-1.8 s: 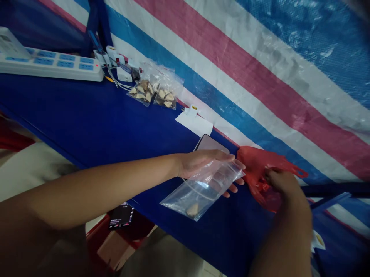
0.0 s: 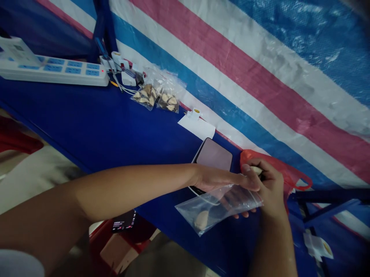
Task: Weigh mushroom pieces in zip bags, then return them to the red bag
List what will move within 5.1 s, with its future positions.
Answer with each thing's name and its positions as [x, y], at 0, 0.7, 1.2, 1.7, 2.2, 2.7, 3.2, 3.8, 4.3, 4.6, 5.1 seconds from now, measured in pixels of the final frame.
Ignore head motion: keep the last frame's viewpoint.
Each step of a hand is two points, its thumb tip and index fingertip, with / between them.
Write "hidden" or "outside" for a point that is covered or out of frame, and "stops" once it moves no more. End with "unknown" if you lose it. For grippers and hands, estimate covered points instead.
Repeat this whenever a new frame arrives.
handful of mushroom pieces: [257, 172] [256, 174] [257, 173] [258, 173] [255, 190] [271, 183] [260, 172] [267, 173] [265, 178] [266, 181] [273, 189]
left hand: [262, 190]/[258, 208] [257, 189]/[257, 206] [259, 189]/[257, 206] [257, 187]/[259, 201] [257, 189]/[259, 204] [260, 184]/[262, 198] [260, 186]/[260, 198] [262, 187]/[260, 201] [260, 189]/[263, 200] [262, 182]/[262, 201] [257, 190]/[266, 200]
right hand: [242, 165]/[245, 171] [253, 165]/[253, 169] [257, 164]/[250, 168] [259, 167]/[256, 174] [254, 187]/[248, 183] [279, 157]/[266, 171] [260, 169]/[260, 161] [270, 161]/[263, 155] [265, 169]/[255, 161] [265, 172]/[258, 168] [279, 172]/[264, 171]

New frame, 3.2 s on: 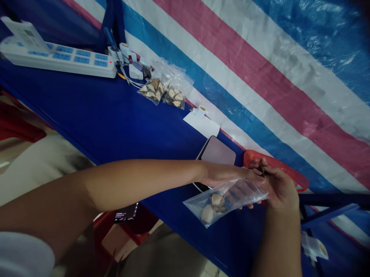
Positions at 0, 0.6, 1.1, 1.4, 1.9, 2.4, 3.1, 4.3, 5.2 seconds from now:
clear zip bag of mushroom pieces: [223, 199] [223, 200] [222, 200] [223, 199] [224, 201] [224, 184] [225, 164] stops
handful of mushroom pieces: [263, 172] [272, 173] [269, 178] [271, 180] [278, 189] hidden hidden hidden hidden
right hand: [264, 169]/[264, 161] [276, 161]/[268, 156] [270, 169]/[260, 161] [270, 172]/[263, 167] [285, 172]/[269, 170] unknown

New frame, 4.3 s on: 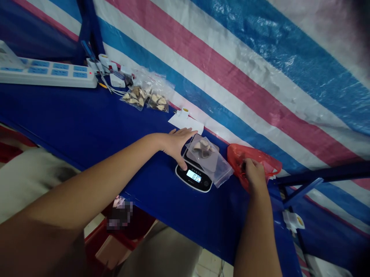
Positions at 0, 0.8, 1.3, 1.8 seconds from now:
clear zip bag of mushroom pieces: [208, 158] [208, 158] [200, 147] [143, 99]
left hand: [185, 170]/[199, 131] [192, 158]/[202, 123] [224, 164]/[229, 168] [152, 54]/[142, 43]

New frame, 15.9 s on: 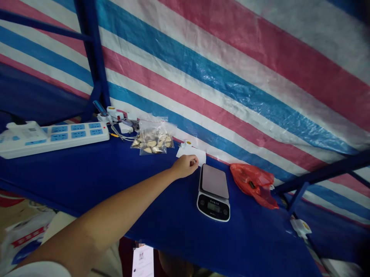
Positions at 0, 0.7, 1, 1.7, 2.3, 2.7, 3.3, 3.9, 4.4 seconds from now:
clear zip bag of mushroom pieces: [138, 140] [138, 140] [138, 140] [148, 128] [272, 195] [304, 241] [316, 224] [278, 188] [259, 178]
red plastic bag: [253, 183] [253, 183] [253, 183] [253, 183] [253, 183] [257, 183] [262, 186] [258, 185] [253, 187]
left hand: [198, 165]/[197, 167] [198, 164]/[197, 166] [182, 143]/[184, 140] [156, 127]/[152, 128] [277, 183]/[263, 177] [282, 192]/[278, 188] [276, 171]/[269, 172] [266, 175]/[265, 166] [250, 172]/[250, 172]

